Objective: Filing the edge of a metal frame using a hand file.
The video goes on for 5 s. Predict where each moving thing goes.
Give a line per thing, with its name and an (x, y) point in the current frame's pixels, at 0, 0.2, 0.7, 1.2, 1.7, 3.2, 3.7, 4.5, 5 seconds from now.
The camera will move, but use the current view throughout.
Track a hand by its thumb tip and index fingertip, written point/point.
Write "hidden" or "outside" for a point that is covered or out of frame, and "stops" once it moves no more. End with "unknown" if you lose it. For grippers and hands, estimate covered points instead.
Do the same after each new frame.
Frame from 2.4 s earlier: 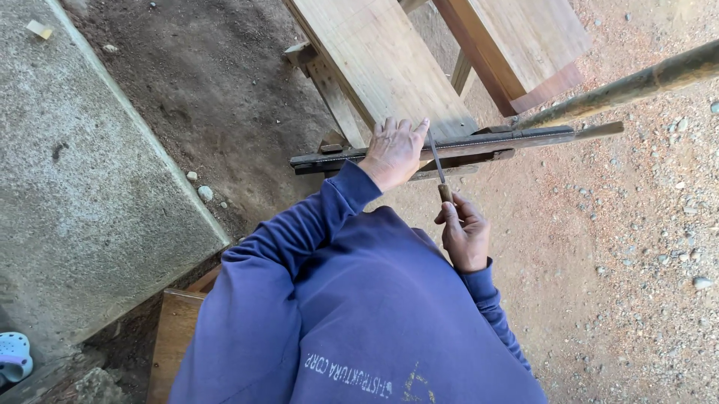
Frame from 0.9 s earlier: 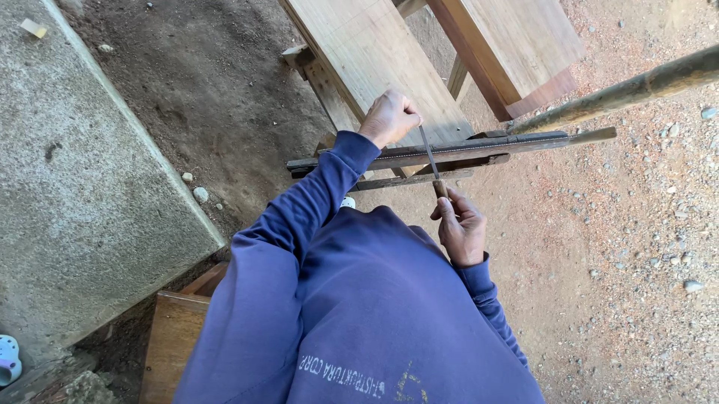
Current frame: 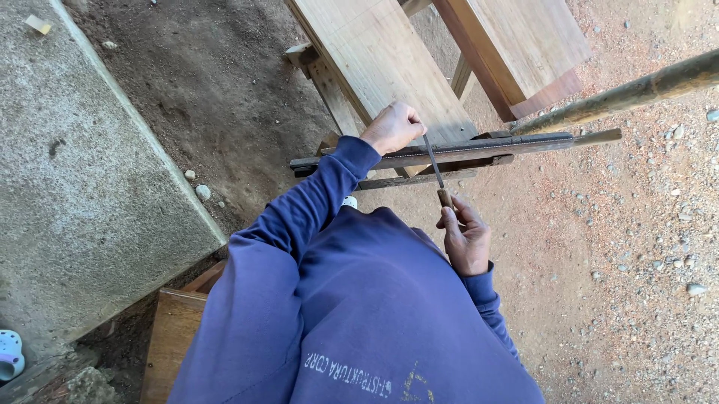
hand file with wooden handle: (438, 176) (435, 169) (437, 170) (436, 171) (433, 159) (430, 156) (432, 156) (438, 156) (438, 166)
left hand: (426, 130)/(420, 130) (423, 123)/(419, 129) (426, 121)/(420, 128) (426, 122)/(419, 125) (421, 111)/(418, 114) (415, 103)/(410, 109) (420, 104)/(418, 110) (425, 106)/(423, 112) (426, 117)/(422, 122)
right hand: (446, 211)/(447, 196) (441, 202)/(442, 186) (444, 204)/(443, 190) (443, 204)/(443, 190) (439, 191)/(442, 176) (437, 187)/(440, 172) (436, 188)/(434, 180) (448, 191)/(437, 185) (448, 206)/(439, 196)

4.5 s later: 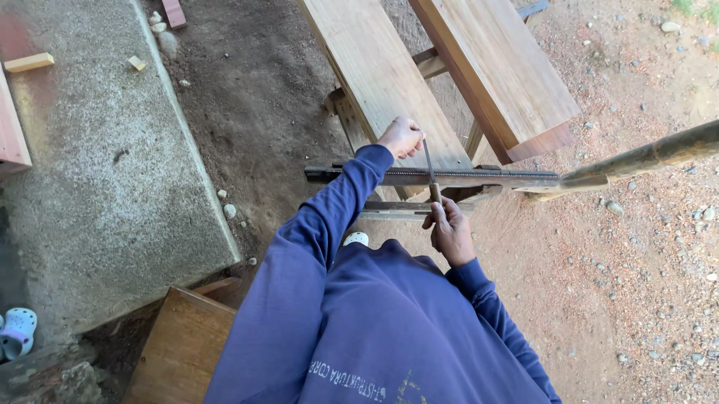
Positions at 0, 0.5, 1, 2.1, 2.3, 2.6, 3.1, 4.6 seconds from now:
hand file with wooden handle: (433, 176) (432, 185) (433, 189) (425, 182) (423, 182) (423, 185) stops
left hand: (425, 134)/(423, 140) (425, 144)/(422, 148) (425, 146)/(422, 148) (415, 138)/(415, 143) (416, 141)/(416, 147) (417, 144)/(414, 150) stops
right hand: (437, 204)/(429, 200) (436, 216)/(430, 210) (432, 219)/(428, 215) (425, 207)/(426, 203) (425, 208)/(426, 203) (423, 212)/(424, 206) stops

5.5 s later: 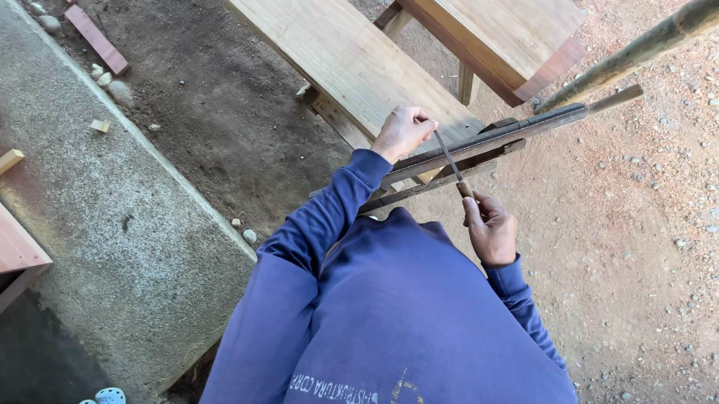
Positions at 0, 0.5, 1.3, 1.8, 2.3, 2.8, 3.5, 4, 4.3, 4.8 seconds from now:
hand file with wooden handle: (456, 172) (466, 184) (459, 180) (453, 179) (459, 186) (468, 197) (458, 177) (463, 181) (451, 155) (461, 182)
left hand: (435, 124)/(431, 131) (447, 137)/(440, 139) (440, 132)/(434, 136) (435, 133)/(433, 136) (439, 139)/(434, 144) (451, 149)/(445, 152) (440, 130)/(435, 135) (447, 136)/(440, 138) (429, 107)/(427, 112) (445, 134)/(438, 138)
right hand: (468, 201)/(468, 194) (475, 215)/(477, 204) (471, 211)/(470, 202) (462, 208)/(467, 197) (468, 217)/(473, 205) (475, 227)/(480, 214) (468, 209)/(470, 199) (472, 212)/(474, 201) (462, 180)/(465, 172) (471, 212)/(474, 203)

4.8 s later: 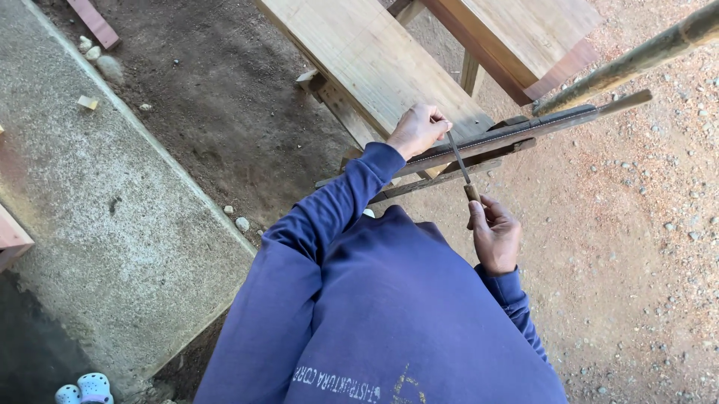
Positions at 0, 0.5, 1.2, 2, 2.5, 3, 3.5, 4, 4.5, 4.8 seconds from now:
hand file with wooden handle: (465, 174) (465, 176) (456, 172) (448, 152) (456, 164) (463, 161) (465, 160) (474, 147) (473, 145) (469, 150)
left hand: (451, 125)/(444, 129) (452, 127)/(447, 131) (443, 125)/(437, 127) (432, 105)/(430, 110) (444, 116)/(440, 123) (451, 113)/(448, 120) (468, 124)/(457, 119) (517, 204)/(483, 191) (491, 187)/(473, 180) (475, 187)/(458, 183)
right hand: (473, 205)/(476, 196) (472, 205)/(475, 198) (463, 203)/(466, 195) (456, 183)/(460, 174) (464, 195)/(469, 185) (470, 193)/(472, 184) (473, 174)/(463, 177) (477, 173)/(467, 176) (479, 180)/(461, 174) (481, 190)/(465, 175)

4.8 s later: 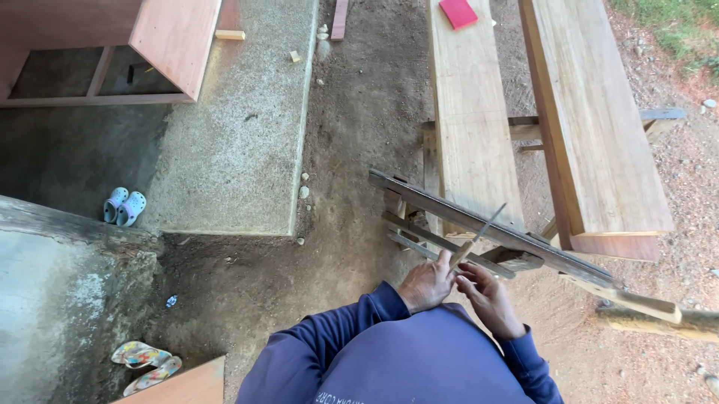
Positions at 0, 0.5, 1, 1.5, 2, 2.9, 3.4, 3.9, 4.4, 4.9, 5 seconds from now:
hand file with wooden handle: (472, 241) (476, 247) (484, 237) (492, 241) (489, 240) (487, 241) (488, 224) (491, 218) stops
left hand: (455, 271)/(447, 261) (458, 268)/(449, 259) (476, 261)/(466, 260) (495, 271)/(483, 252) (501, 270)/(492, 247) (489, 272)/(484, 249) (496, 257)/(487, 235) (504, 248)/(496, 226) stops
right hand: (461, 282)/(460, 264) (473, 281)/(471, 265) (513, 264)/(507, 251) (505, 200)/(501, 200) (497, 197)/(494, 198) (501, 203)/(498, 202) (494, 182)/(489, 182) (494, 173)/(487, 175) stops

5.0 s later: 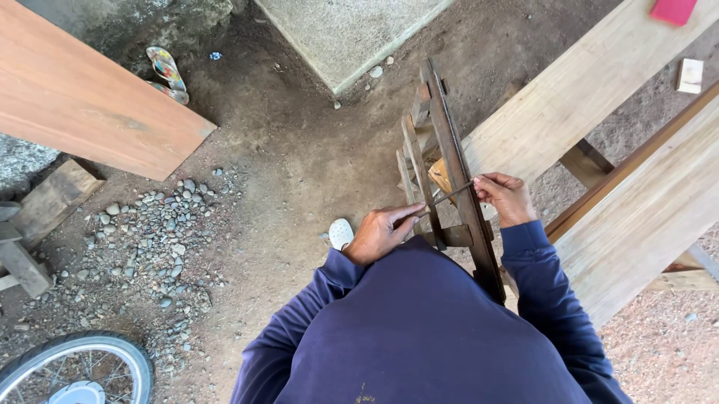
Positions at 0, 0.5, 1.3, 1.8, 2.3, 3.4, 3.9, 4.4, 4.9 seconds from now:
hand file with wooden handle: (439, 201) (443, 201) (446, 199) (453, 195) (449, 196) (454, 196) (458, 194) (462, 190) (456, 189)
left hand: (415, 222)/(424, 204) (417, 225)/(426, 208) (421, 230)/(433, 208) (433, 220)/(445, 200) (429, 223)/(440, 202) (432, 217)/(440, 199) (437, 214)/(446, 196) (445, 209)/(455, 192) (434, 212)/(443, 196)
right hand: (479, 179)/(476, 178) (481, 184)/(478, 181) (482, 180)/(482, 181) (490, 171)/(488, 171) (484, 172)/(483, 172) (490, 171)/(488, 171) (494, 169)/(490, 169) (499, 164)/(496, 164) (491, 166)/(489, 167)

